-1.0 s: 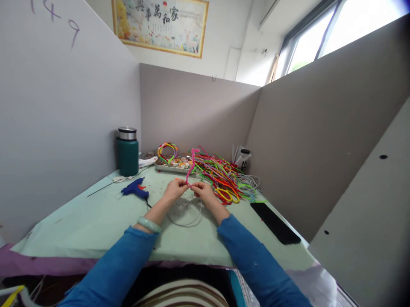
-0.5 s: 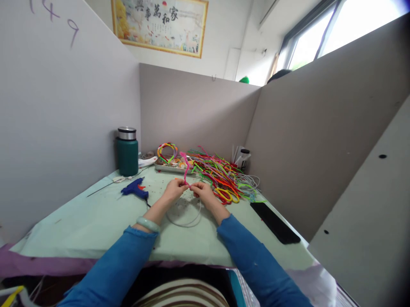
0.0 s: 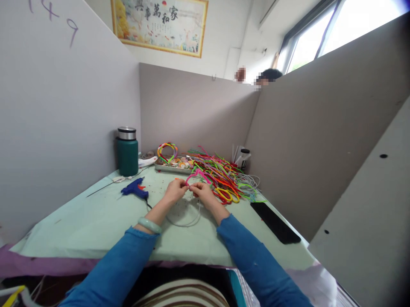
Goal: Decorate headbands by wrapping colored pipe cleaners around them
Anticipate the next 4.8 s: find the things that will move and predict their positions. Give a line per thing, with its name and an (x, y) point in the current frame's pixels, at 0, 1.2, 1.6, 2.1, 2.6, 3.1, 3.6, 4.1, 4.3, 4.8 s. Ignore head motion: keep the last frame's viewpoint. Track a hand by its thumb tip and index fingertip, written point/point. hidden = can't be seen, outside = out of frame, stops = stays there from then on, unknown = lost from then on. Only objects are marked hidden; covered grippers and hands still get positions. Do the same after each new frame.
pink pipe cleaner: (195, 174) (189, 172) (200, 160) (189, 178) (188, 176) (195, 179) (201, 181) (202, 181) (202, 181) (204, 175)
left hand: (188, 187)/(188, 188) (187, 184)/(186, 186) (189, 187)/(192, 184) (189, 187)/(192, 188) (189, 182)/(190, 182) (196, 186)/(198, 185) (190, 183)/(192, 182) (188, 185)/(190, 185) (188, 185)/(191, 185) (191, 189)/(193, 190)
right hand: (190, 187)/(190, 190) (189, 188)/(190, 190) (192, 186)/(193, 189) (192, 187)/(193, 189) (196, 182)/(194, 188) (201, 177)/(196, 184) (196, 183)/(198, 183) (196, 183)/(195, 186) stops

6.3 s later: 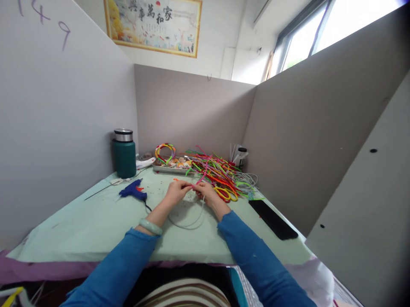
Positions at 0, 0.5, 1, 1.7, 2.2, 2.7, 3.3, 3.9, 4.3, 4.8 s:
pink pipe cleaner: (203, 177) (202, 181) (200, 183) (198, 181) (199, 181) (201, 179) (199, 181) (198, 185) (198, 181) (197, 179)
left hand: (191, 187)/(193, 187) (190, 186)/(192, 186) (188, 188)/(189, 190) (194, 191)/(189, 198) (193, 190)/(189, 196) (194, 188)/(193, 189) (191, 186)/(190, 187) (190, 188)/(189, 192) (191, 193)/(190, 197) (194, 193)/(190, 199)

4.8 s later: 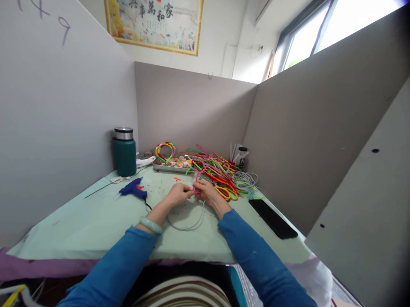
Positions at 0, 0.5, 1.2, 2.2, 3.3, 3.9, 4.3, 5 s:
left hand: (194, 192)/(190, 198) (197, 190)/(195, 186) (191, 184)/(190, 185) (189, 187)/(190, 189) (196, 192)/(194, 192) (193, 187)/(192, 189) stops

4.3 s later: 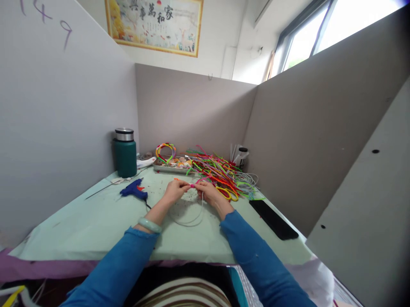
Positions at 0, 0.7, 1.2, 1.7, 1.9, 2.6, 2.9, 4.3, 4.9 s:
left hand: (191, 186)/(190, 189) (191, 188)/(190, 191) (188, 190)/(189, 193) (194, 197)/(191, 201) (196, 196)/(192, 201) (196, 193)/(195, 189) (196, 190)/(194, 191) (190, 189)/(190, 193) (187, 183)/(191, 182)

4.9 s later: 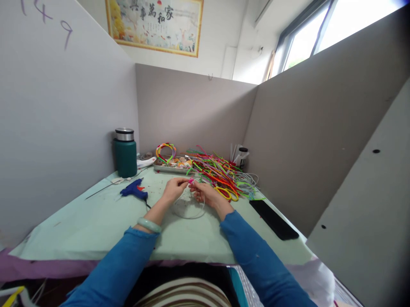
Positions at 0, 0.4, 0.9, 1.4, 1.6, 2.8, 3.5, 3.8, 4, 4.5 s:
thin white headband: (188, 201) (189, 202) (188, 204) (187, 203) (187, 205) (189, 212) stops
pink pipe cleaner: (191, 182) (195, 179) (198, 182) (201, 185) (200, 185) (198, 188) (200, 184) (202, 185) (203, 186) (198, 188)
left hand: (188, 183)/(191, 182) (189, 184)/(191, 183) (187, 184)/(189, 185) (186, 185)/(187, 186) (186, 187)/(188, 188) (197, 192)/(194, 189) (191, 185)/(190, 189) (191, 186)/(190, 189) (191, 188)/(192, 189) (188, 188)/(188, 192)
right hand: (195, 181)/(191, 188) (204, 173)/(197, 183) (198, 179)/(197, 185) (193, 187)/(192, 188) (192, 187)/(191, 189) (194, 188)/(198, 189) (194, 187)/(195, 188) (195, 189)/(193, 189) (195, 192)/(193, 190) (192, 190)/(192, 192)

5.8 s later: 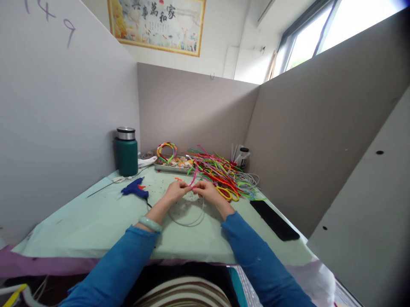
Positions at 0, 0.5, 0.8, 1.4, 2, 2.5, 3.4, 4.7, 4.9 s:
thin white headband: (186, 209) (185, 209) (186, 209) (187, 205) (187, 208) (187, 207) (185, 196) (188, 199) (188, 200)
pink pipe cleaner: (194, 177) (188, 177) (192, 177) (194, 176) (190, 184) (191, 183) (185, 174) (188, 177) (187, 179)
left hand: (192, 188)/(189, 192) (189, 187)/(187, 192) (190, 187)/(188, 192) (190, 187)/(194, 186) (191, 188)/(193, 187) (191, 187)/(192, 186) (182, 173)/(183, 174) (185, 178)/(186, 178) (184, 178)/(185, 180)

